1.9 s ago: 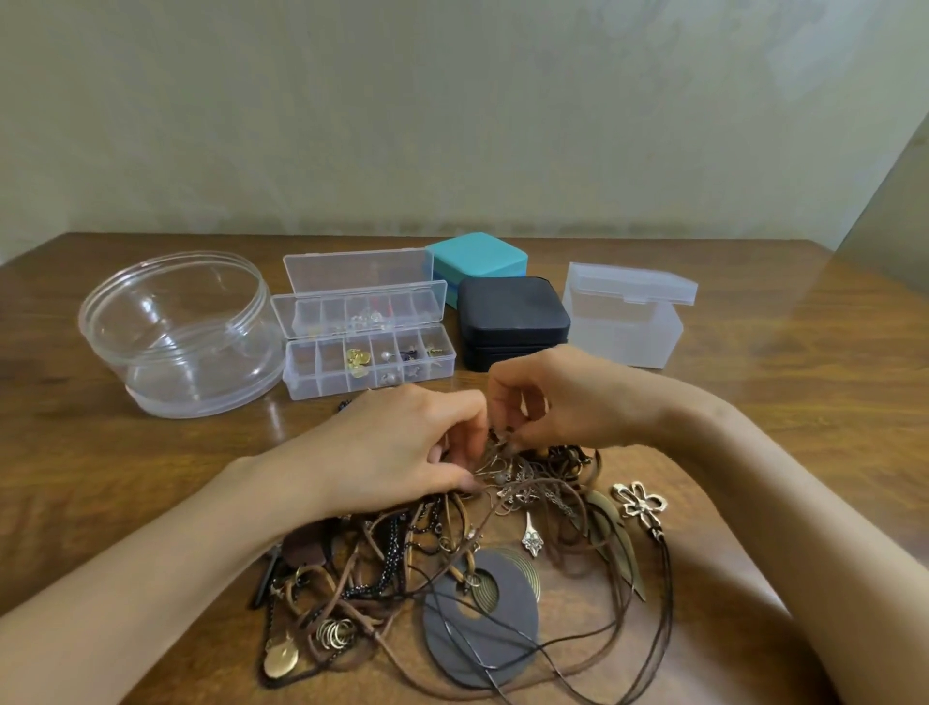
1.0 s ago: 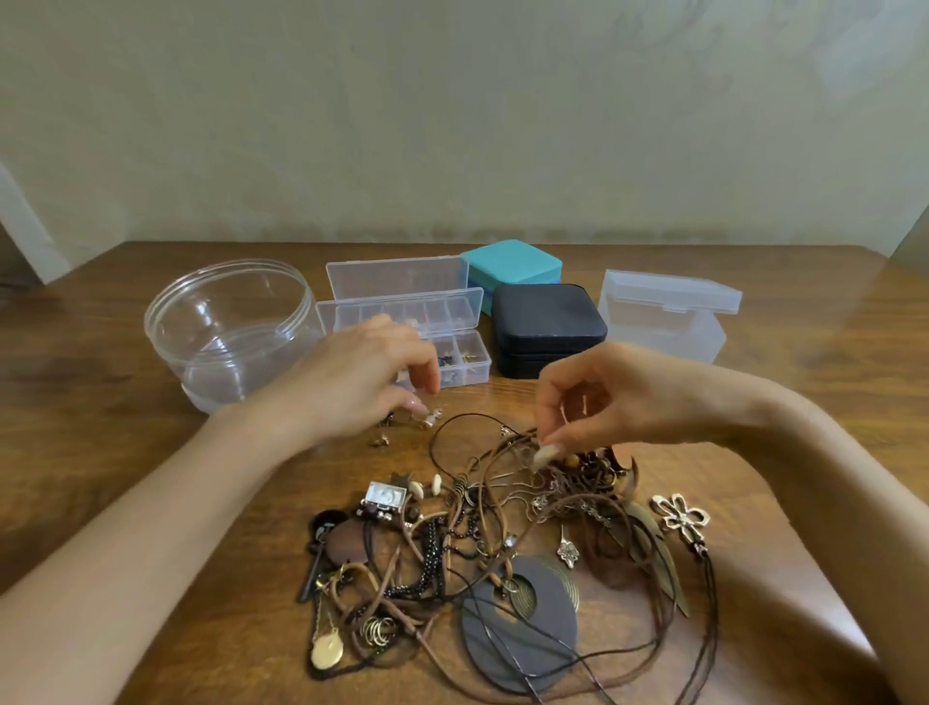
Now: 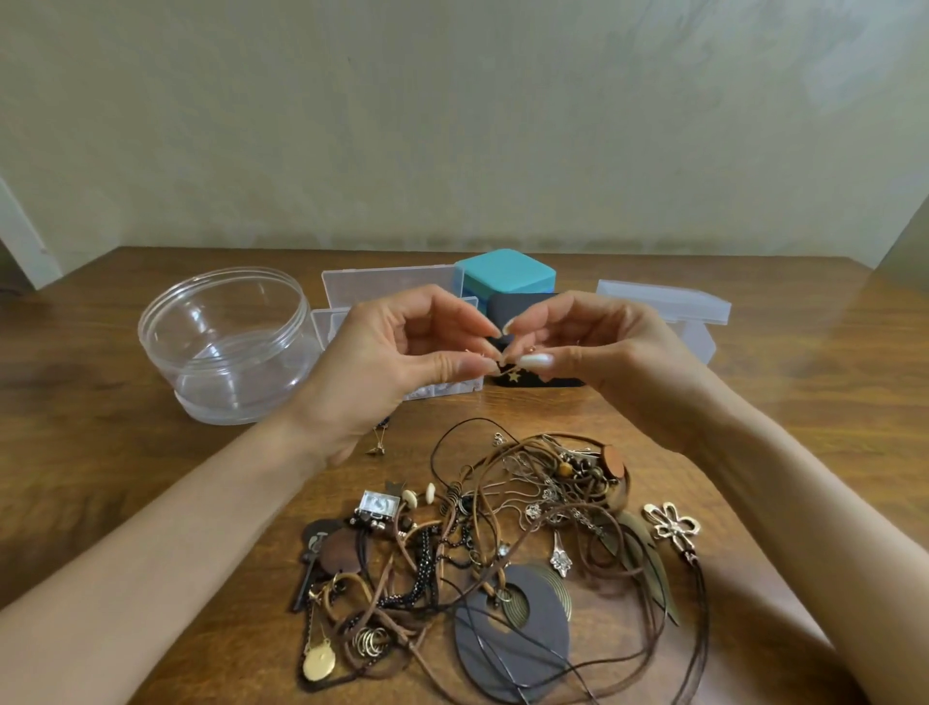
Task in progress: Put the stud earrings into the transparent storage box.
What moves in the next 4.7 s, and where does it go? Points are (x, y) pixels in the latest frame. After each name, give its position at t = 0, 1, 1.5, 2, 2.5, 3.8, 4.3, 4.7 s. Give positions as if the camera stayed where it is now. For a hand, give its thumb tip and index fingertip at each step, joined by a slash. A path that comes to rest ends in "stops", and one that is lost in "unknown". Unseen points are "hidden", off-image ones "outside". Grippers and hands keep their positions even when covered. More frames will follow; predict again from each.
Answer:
small silver star hoop earring: (514, 369) (484, 392) (478, 393) (429, 313) (384, 313) (377, 350) (374, 343) (372, 370)
small silver star hoop earring: (496, 360) (479, 384) (472, 386) (411, 307) (364, 308) (364, 351) (362, 344) (361, 374)
left hand: (493, 378)/(493, 336) (482, 367)/(457, 304) (478, 379)/(468, 351) (402, 302)/(396, 283) (353, 304)/(330, 262) (325, 285)/(327, 324) (334, 312)/(329, 324) (334, 304)/(333, 320)
right hand: (533, 364)/(515, 336) (490, 382)/(466, 344) (480, 386)/(477, 371) (407, 293)/(395, 278) (361, 299)/(351, 290) (360, 330)/(352, 338) (360, 325)/(351, 323) (400, 313)/(383, 308)

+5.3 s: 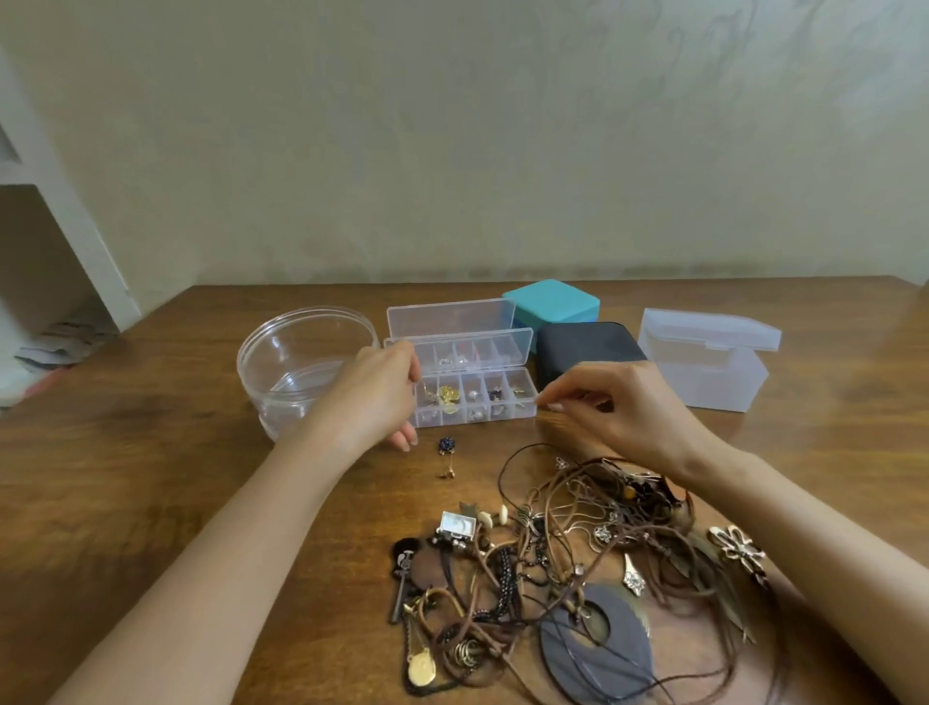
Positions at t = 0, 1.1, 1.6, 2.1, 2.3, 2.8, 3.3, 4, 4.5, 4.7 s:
left hand: (404, 379)/(421, 377) (412, 388)/(432, 367) (398, 398)/(438, 358) (403, 406)/(439, 378) (402, 403)/(437, 387) (408, 388)/(436, 378) (558, 475)/(563, 442) (539, 542)/(557, 456) (561, 550)/(578, 490) (545, 513)/(569, 482)
right hand: (555, 404)/(534, 397) (562, 419)/(530, 401) (561, 423)/(529, 409) (560, 428)/(531, 413) (558, 428)/(530, 411) (567, 411)/(538, 398) (620, 455)/(619, 450) (636, 431)/(634, 417) (600, 435)/(608, 435) (609, 435)/(608, 426)

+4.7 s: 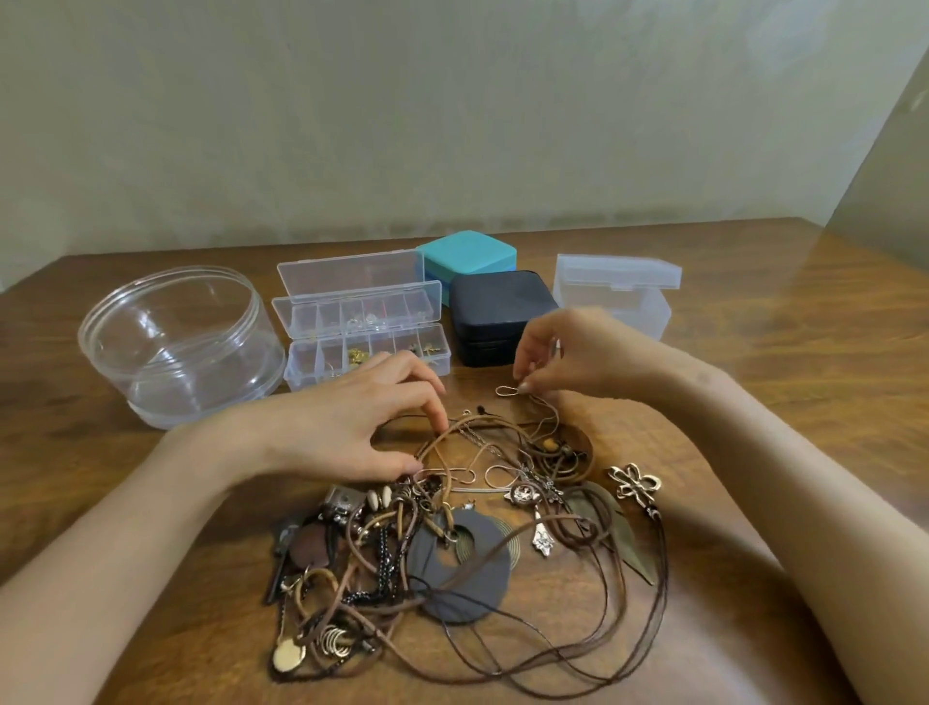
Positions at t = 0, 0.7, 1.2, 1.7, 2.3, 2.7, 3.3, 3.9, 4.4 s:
tangled bunch of cord necklaces: (462, 535) (470, 548) (480, 542) (478, 550) (474, 555) (465, 555) stops
left hand: (441, 472)/(465, 438) (433, 402)/(425, 338) (354, 392)/(359, 374) (365, 434)/(360, 399) (411, 379)/(402, 361) (488, 488)/(505, 481) (486, 520)/(491, 435) (464, 453)/(468, 451) (414, 520)/(440, 447)
right hand: (514, 386)/(512, 377) (518, 441)/(525, 429) (531, 437)/(528, 432) (501, 415)/(485, 407) (543, 481)/(521, 464) (540, 432)/(536, 430) (519, 424)/(514, 408) (536, 416)/(517, 400) (492, 506)/(448, 500)

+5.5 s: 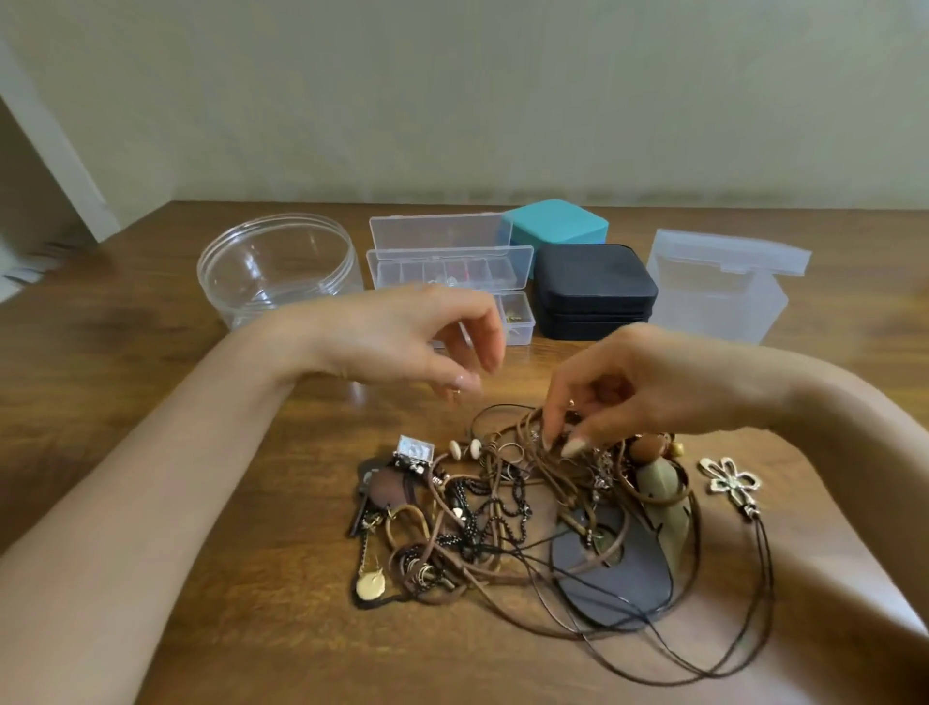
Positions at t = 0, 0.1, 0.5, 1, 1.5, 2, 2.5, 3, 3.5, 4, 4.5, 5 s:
left hand: (478, 386)/(502, 363) (461, 397)/(476, 374) (426, 476)/(440, 420) (468, 395)/(455, 367) (541, 463)/(558, 465) (530, 486)/(568, 472) (537, 439)/(535, 434) (488, 504)/(538, 411) (452, 469)/(465, 421) (457, 465)/(468, 421) (426, 361)/(427, 359) (395, 498)/(411, 432)
right hand: (559, 453)/(540, 441) (546, 429)/(535, 419) (540, 409)/(517, 405) (619, 393)/(624, 387) (641, 435)/(629, 416) (654, 389)/(656, 376) (657, 404)/(637, 381) (566, 521)/(540, 467) (583, 517)/(572, 480) (509, 500)/(478, 477) (485, 427)/(485, 416) (494, 404)/(509, 394)

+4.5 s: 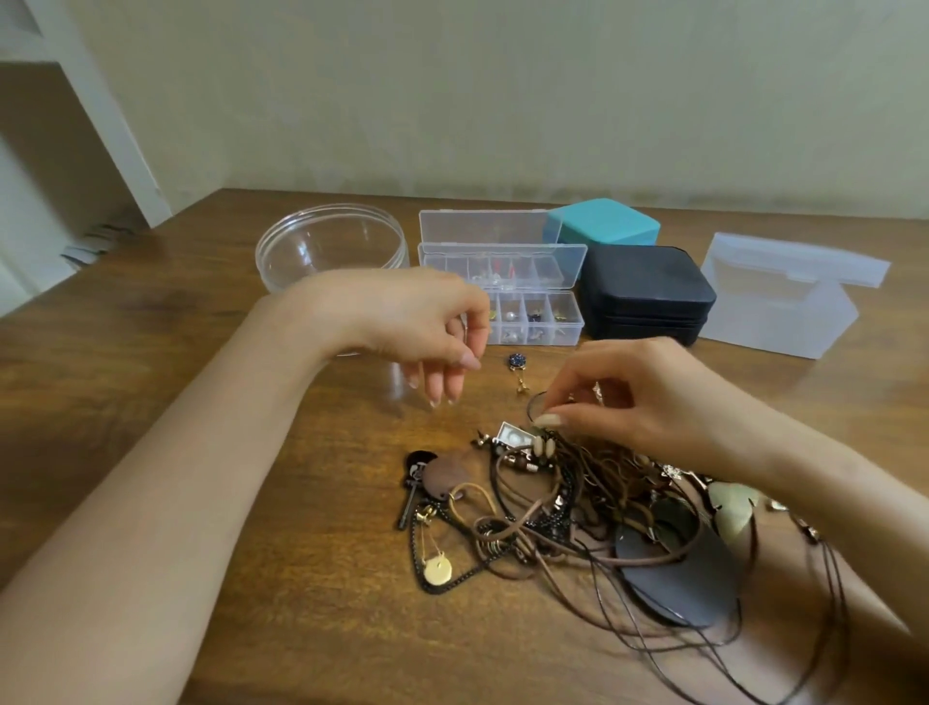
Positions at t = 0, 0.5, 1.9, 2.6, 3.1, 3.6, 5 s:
tangled bunch of cord necklaces: (595, 520) (595, 510) hidden (648, 473) (639, 465) (646, 471) (598, 497)
dark blue flower stud earring: (517, 362) (517, 362) (517, 362) (517, 362) (516, 363) hidden (587, 318)
left hand: (476, 357)/(477, 355) (443, 493)/(458, 427) unknown
right hand: (540, 427)/(537, 416) (548, 405)/(565, 395) unknown

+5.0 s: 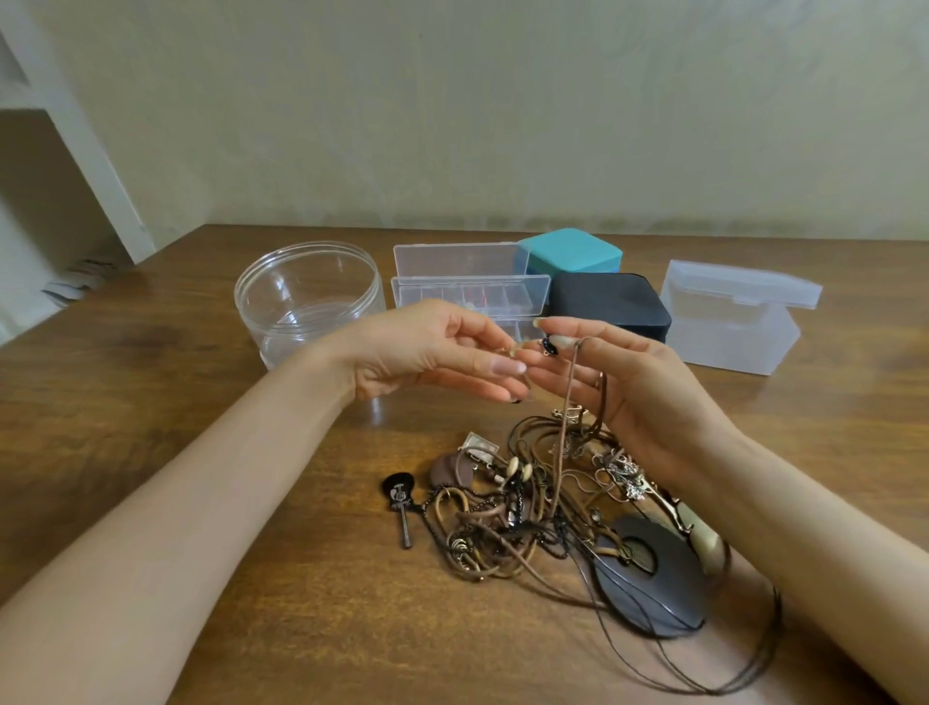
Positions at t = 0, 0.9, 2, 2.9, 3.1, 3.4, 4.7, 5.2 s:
dark blue flower stud earring: (547, 346) (447, 323) (412, 336) (420, 346) stops
left hand: (511, 378)/(527, 364) (446, 292)/(444, 292) (430, 310)/(412, 302) (441, 314)/(424, 310) (440, 321)/(420, 319) (411, 269)/(410, 275) (483, 515)/(507, 435) (481, 451)/(481, 439)
right hand: (558, 347)/(536, 329) (534, 405)/(513, 388) (560, 362)/(534, 333) (537, 392)/(519, 348) (536, 394)/(519, 348) (540, 388)/(519, 345) (589, 420)/(597, 407) (608, 364)/(611, 367)

